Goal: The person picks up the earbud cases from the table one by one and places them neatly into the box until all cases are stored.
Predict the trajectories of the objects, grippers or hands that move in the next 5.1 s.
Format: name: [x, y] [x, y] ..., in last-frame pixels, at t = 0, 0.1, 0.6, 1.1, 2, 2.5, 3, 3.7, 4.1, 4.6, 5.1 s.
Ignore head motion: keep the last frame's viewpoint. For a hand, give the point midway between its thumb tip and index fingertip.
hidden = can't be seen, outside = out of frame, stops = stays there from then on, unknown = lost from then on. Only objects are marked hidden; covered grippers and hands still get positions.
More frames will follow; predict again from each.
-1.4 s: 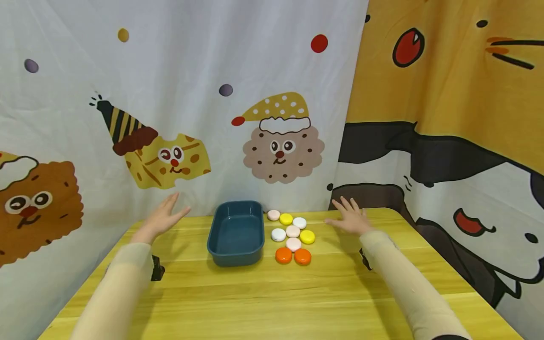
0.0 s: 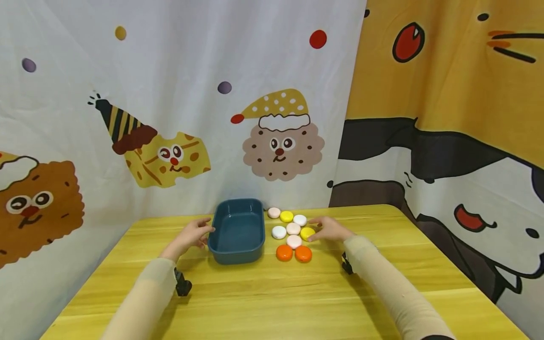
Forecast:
yellow earbud case: [308, 233] [307, 234] [307, 234] [307, 233] [306, 222] [302, 215] [300, 208] [293, 206] [289, 206] [281, 207] [276, 203]
right hand: [309, 232] [308, 233] [307, 234] [305, 235] [306, 223] [301, 216] [300, 210] [292, 208] [289, 207] [280, 207] [275, 205]

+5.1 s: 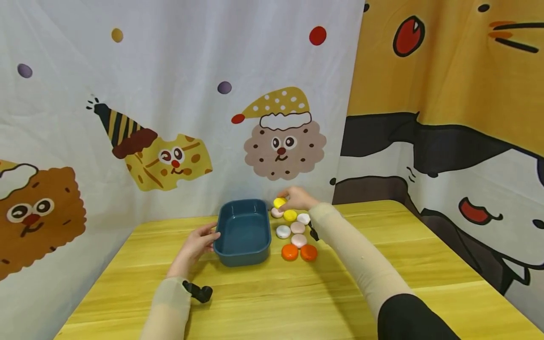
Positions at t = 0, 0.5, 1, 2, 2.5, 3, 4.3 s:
yellow earbud case: [280, 203] [272, 206] [264, 205] [256, 207] [252, 206] [246, 205] [234, 207]
right hand: [279, 205] [272, 207] [263, 208] [255, 208] [251, 208] [246, 208] [234, 209]

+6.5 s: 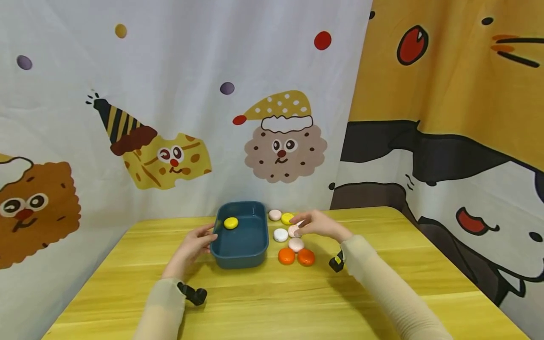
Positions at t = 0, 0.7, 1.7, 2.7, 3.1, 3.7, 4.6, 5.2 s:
orange earbud case: [306, 257] [306, 257] [304, 257] [305, 255] [305, 251] [307, 240] [305, 223] [300, 216]
right hand: [294, 230] [306, 252] [305, 261] [305, 256] [305, 253] [308, 241] [306, 225] [300, 217]

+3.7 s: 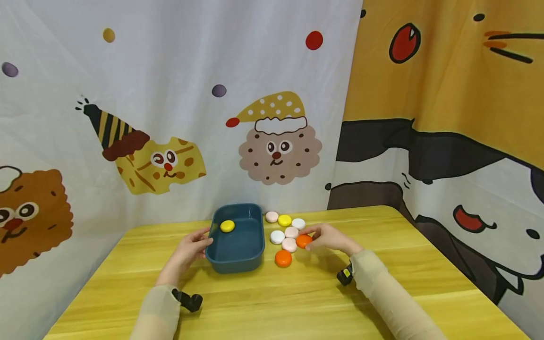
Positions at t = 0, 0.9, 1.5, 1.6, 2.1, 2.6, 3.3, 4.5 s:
orange earbud case: [303, 242] [301, 224] [296, 218] [294, 217] [289, 211] [279, 212] [269, 205] [252, 208]
right hand: [304, 243] [302, 226] [296, 219] [294, 218] [288, 211] [278, 213] [267, 205] [250, 209]

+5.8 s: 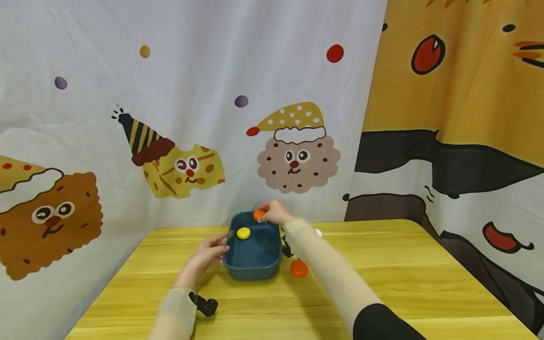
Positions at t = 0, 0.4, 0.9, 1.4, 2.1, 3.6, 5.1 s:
orange earbud case: [260, 215] [256, 216] [255, 216] [254, 219] [268, 243] stops
right hand: [259, 216] [256, 216] [255, 217] [256, 220] [258, 217] [316, 227] [315, 236]

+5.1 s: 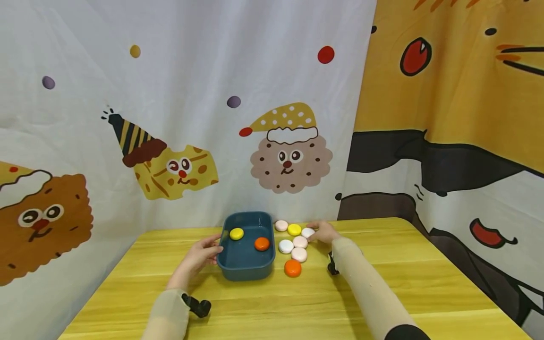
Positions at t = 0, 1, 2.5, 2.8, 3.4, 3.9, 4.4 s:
white earbud case: [309, 233] [310, 217] [308, 214] [307, 211] [299, 206] [292, 202] [281, 202]
right hand: [309, 235] [309, 218] [308, 215] [307, 212] [299, 206] [291, 203] [280, 203]

